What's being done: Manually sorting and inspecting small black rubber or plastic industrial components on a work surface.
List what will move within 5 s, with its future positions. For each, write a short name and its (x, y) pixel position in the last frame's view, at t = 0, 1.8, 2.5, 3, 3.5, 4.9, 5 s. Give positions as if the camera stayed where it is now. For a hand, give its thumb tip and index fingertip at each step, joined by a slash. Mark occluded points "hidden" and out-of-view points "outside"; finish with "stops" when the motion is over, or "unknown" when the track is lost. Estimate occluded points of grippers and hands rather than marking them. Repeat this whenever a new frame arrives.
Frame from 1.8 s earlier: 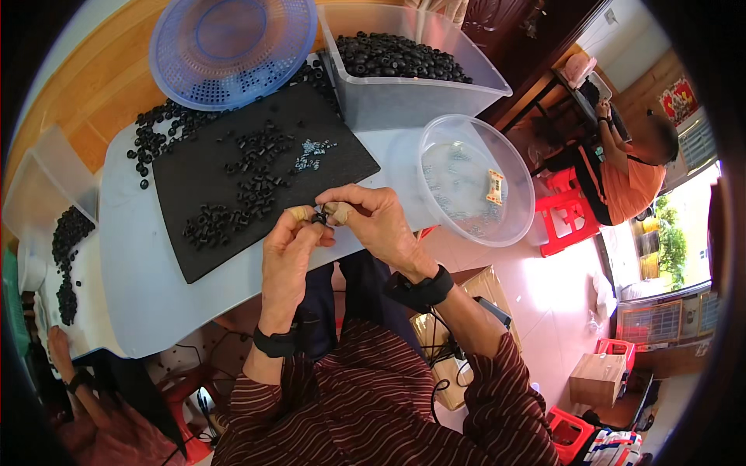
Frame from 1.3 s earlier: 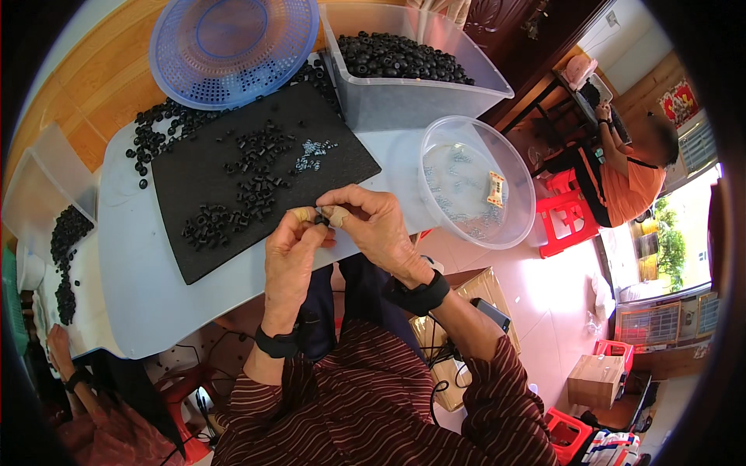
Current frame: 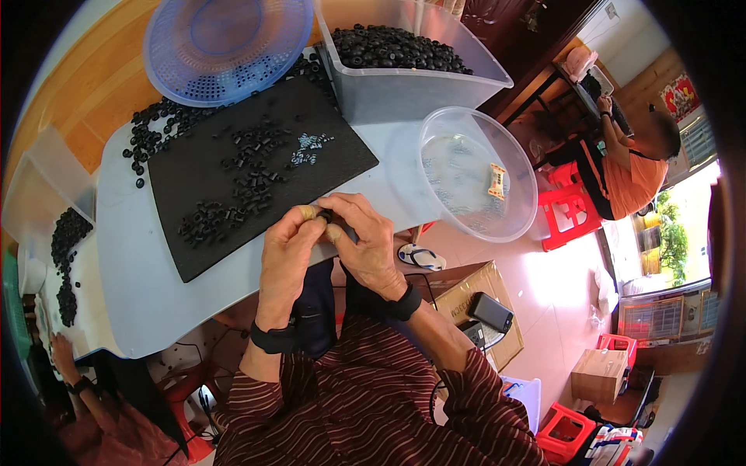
small black plastic component: (325, 214) (327, 215) (330, 212) (328, 211) (319, 209) (337, 203) (336, 205)
left hand: (318, 219)/(327, 218) (318, 217)/(329, 208) (320, 215)/(331, 215) (316, 215)/(327, 219) (306, 206)/(319, 200) (363, 200)/(346, 183) (360, 201)/(344, 186)
right hand: (330, 227)/(326, 202) (337, 217)/(328, 200) (331, 223)/(331, 196) (330, 223)/(331, 196) (329, 220)/(326, 206) (340, 213)/(327, 198) (340, 214)/(328, 200)

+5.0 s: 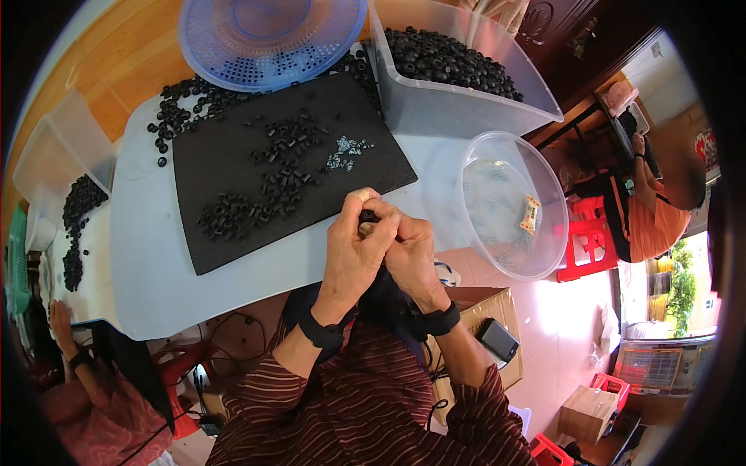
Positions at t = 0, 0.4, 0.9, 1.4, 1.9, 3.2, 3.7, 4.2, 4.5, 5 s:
blue plastic colander: (272, 28) (272, 28) (272, 28) (272, 28) (272, 28) (272, 28) (272, 28) (276, 18) (276, 21) outside
left hand: (394, 217)/(379, 198) (394, 218)/(379, 200) (367, 203)/(372, 197) (363, 207)/(369, 227) (362, 208)/(367, 221) (217, 184)/(230, 170) (177, 58)/(168, 52) (213, 70)/(205, 83) (219, 66)/(221, 80) (197, 39)/(205, 49)
right hand: (370, 227)/(361, 210) (375, 225)/(364, 207) (372, 222)/(367, 200) (374, 229)/(372, 200) (377, 220)/(377, 195) (382, 210)/(376, 200) (381, 212)/(376, 201) (383, 224)/(375, 212) (381, 228)/(374, 217) (377, 228)/(371, 215)

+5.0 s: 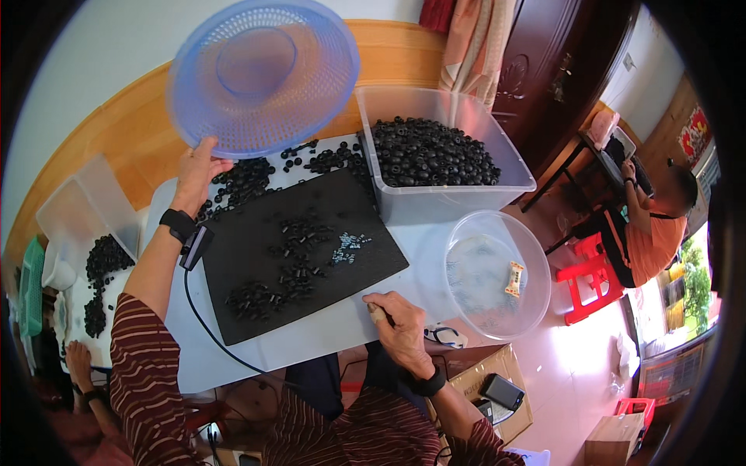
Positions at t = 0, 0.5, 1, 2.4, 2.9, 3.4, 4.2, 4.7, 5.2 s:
blue plastic colander: (263, 77) (365, 49) (391, 60) (421, 81) stops
bunch of loose round black parts: (245, 181) (245, 181) (245, 181) (245, 181) (252, 183) (273, 174) (260, 192) (256, 196) (271, 191)
left hand: (214, 136)/(221, 143) (315, 102)/(322, 111) (352, 102)/(359, 111) (218, 148)/(218, 150) (264, 157)/(249, 157) (275, 180)/(261, 188) (190, 176)/(187, 182) (215, 178)/(201, 195) (261, 197)/(243, 196)

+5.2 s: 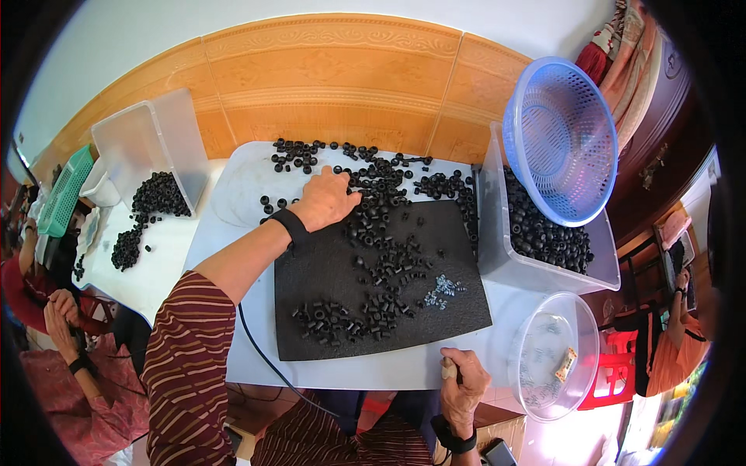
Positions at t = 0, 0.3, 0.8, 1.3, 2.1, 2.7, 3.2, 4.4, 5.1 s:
bunch of loose round black parts: (367, 192) (374, 196) (367, 200) (373, 193) (376, 208) (390, 225) (410, 208) (389, 239) (384, 230)
left hand: (358, 196)/(337, 188) (357, 208)/(349, 201) (326, 151)/(327, 151) (367, 159)/(369, 145) (402, 186)/(386, 178) (398, 229)/(392, 218) (464, 228)/(464, 187) (468, 196)/(472, 176) (425, 195)/(418, 183)
right hand: (451, 362)/(447, 352) (449, 363)/(448, 352) (433, 345)/(433, 334) (418, 342)/(417, 329) stops

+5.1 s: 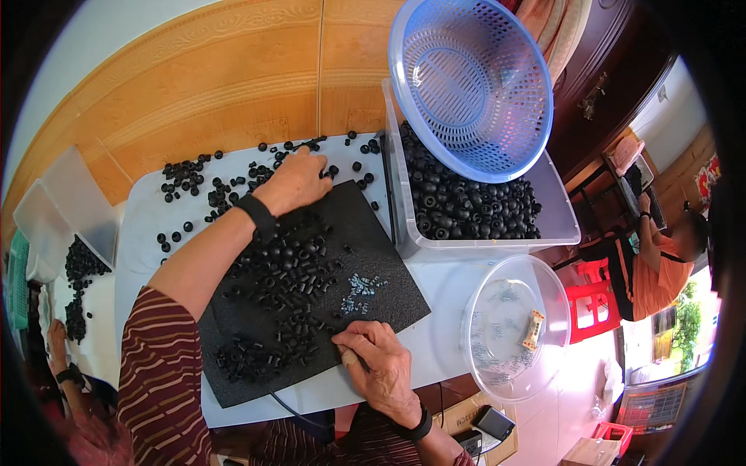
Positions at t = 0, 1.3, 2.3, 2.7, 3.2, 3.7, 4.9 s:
bunch of loose round black parts: (289, 233) (298, 247) (297, 247) (288, 240) (290, 235) (296, 256) (297, 251)
left hand: (326, 181)/(317, 169) (302, 224)/(288, 215) (368, 157)/(374, 142) (342, 156)/(337, 152) (308, 192)/(297, 186) (368, 207)/(363, 184) (319, 209)/(315, 205)

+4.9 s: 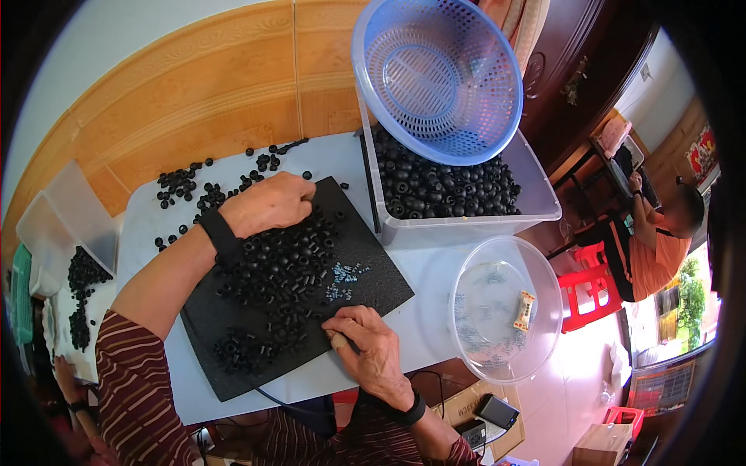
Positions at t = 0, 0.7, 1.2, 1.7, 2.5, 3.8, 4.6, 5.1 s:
bunch of loose round black parts: (283, 247) (289, 258) (276, 242) (283, 255) (281, 244) (269, 243) (267, 250) (291, 252)
left hand: (302, 205)/(298, 202) (339, 174)/(338, 168) (272, 183)/(261, 185) (281, 229)/(274, 218) (246, 215)/(231, 211) (220, 220)/(212, 223) (221, 212)/(219, 206) (231, 178)/(219, 168)
right hand: (336, 335)/(331, 325) (336, 339)/(331, 328) (336, 336)/(330, 326) (336, 329)/(331, 321) (340, 331)/(335, 323) (344, 330)/(338, 322) (351, 333)/(344, 324) (355, 331)/(347, 322)

